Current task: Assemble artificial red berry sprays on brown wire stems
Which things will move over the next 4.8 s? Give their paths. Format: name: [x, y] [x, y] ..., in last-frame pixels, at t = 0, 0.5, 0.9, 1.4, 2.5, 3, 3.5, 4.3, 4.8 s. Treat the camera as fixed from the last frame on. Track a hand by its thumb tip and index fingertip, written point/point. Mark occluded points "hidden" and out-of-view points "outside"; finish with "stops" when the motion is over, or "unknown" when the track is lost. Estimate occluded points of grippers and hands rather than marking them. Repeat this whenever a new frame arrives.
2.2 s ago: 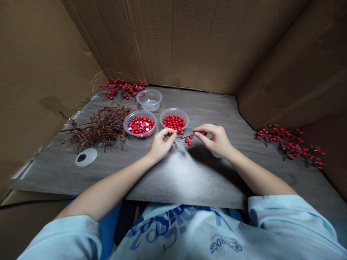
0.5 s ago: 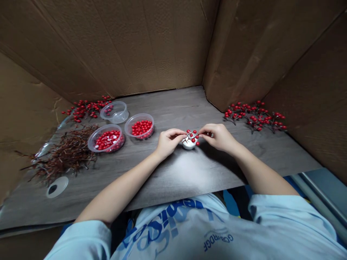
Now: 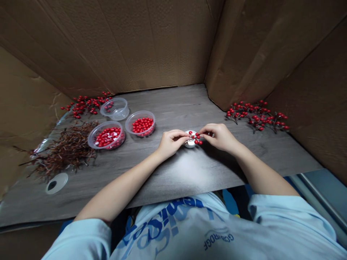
brown wire sprig with red berries: [194, 137] [194, 136] [194, 136] [190, 129] [155, 144] [153, 142] [152, 141] stops
left hand: [190, 137]/[191, 138] [190, 136]/[189, 137] [190, 137]/[190, 138] [181, 128]/[182, 127] [151, 148]/[154, 149] [150, 146]/[152, 146] [149, 144]/[152, 145] stops
right hand: [203, 135]/[198, 137] [202, 134]/[198, 136] [201, 134]/[198, 135] [199, 127]/[198, 128] [154, 135]/[158, 136] [142, 125]/[138, 127] unknown

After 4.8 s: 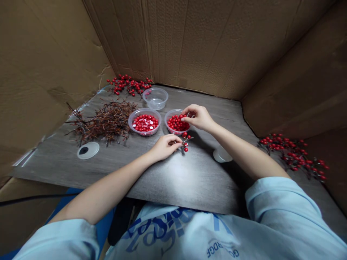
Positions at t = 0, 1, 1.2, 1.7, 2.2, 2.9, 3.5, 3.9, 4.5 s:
right hand: [181, 119]/[182, 116] [190, 138]/[184, 135] [190, 139]/[183, 137] [191, 141]/[184, 140] [190, 145]/[186, 143] [192, 146]/[186, 143] [194, 143]/[186, 140] [193, 141]/[189, 131] [192, 144]/[188, 142]

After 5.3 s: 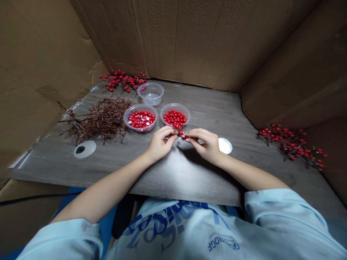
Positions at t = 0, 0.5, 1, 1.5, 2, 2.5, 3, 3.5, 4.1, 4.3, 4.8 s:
brown wire sprig with red berries: [182, 134] [183, 135] [182, 135] [182, 135] [182, 136] [182, 136] [182, 136] [181, 132] [176, 127] stops
left hand: [177, 135]/[178, 137] [180, 137]/[180, 137] [181, 136]/[179, 135] [180, 137]/[179, 138] [181, 137]/[179, 138] [180, 137]/[179, 138] [181, 138]/[179, 139] [179, 133]/[176, 133] [175, 129]/[172, 129] stops
right hand: [188, 140]/[185, 137] [188, 139]/[185, 136] [188, 140]/[185, 138] [189, 140]/[185, 137] [188, 140]/[184, 138] [188, 141]/[184, 139] [188, 141]/[183, 140] [188, 135]/[184, 130] [181, 120]/[183, 113] [183, 118]/[182, 112] [183, 117]/[182, 114]

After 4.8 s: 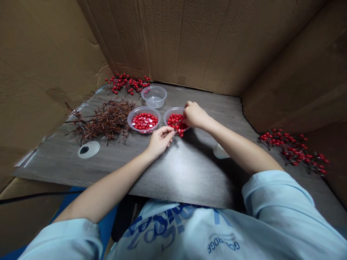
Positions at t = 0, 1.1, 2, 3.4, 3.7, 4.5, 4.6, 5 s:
brown wire sprig with red berries: [179, 130] [182, 135] [184, 136] [235, 143] [234, 147] [233, 148] [232, 148] [236, 146]
left hand: [178, 132]/[175, 132] [180, 138]/[179, 139] [181, 138]/[181, 139] [222, 139]/[223, 141] [223, 144]/[222, 147] [223, 145]/[222, 148] [222, 145]/[221, 148] [223, 143]/[223, 146]
right hand: [185, 120]/[184, 117] [185, 143]/[183, 142] [186, 145]/[185, 140] [249, 146]/[245, 146] [247, 147]/[243, 147] [246, 148]/[242, 148] [245, 148]/[241, 148] [250, 147]/[245, 148]

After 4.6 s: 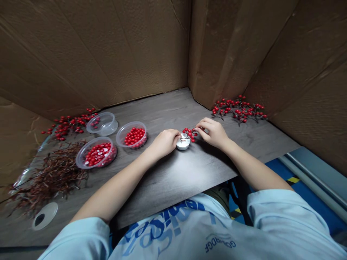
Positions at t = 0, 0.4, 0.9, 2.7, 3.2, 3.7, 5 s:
brown wire sprig with red berries: [188, 134] [188, 132] [171, 129] [96, 135] [104, 134] stops
left hand: [178, 136]/[181, 139] [176, 135]/[180, 136] [165, 139]/[164, 138] [107, 142]/[111, 142] [113, 144]/[118, 142] stops
right hand: [197, 129]/[195, 130] [197, 127]/[196, 130] [178, 124]/[180, 128] unknown

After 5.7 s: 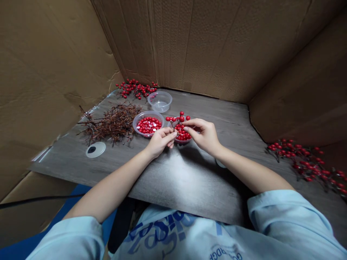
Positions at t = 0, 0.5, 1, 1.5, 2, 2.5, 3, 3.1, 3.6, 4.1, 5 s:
brown wire sprig with red berries: [177, 121] [179, 122] [179, 122] [182, 124] [182, 126] stops
right hand: [185, 128]/[181, 125] [185, 130]/[183, 128] [186, 132]/[184, 130] [187, 134]/[186, 130] [187, 136]/[185, 133] [187, 135]/[186, 131] [188, 135]/[187, 132] [188, 136]/[186, 133] [187, 137]/[185, 133] [187, 137]/[184, 133] [187, 134]/[184, 134]

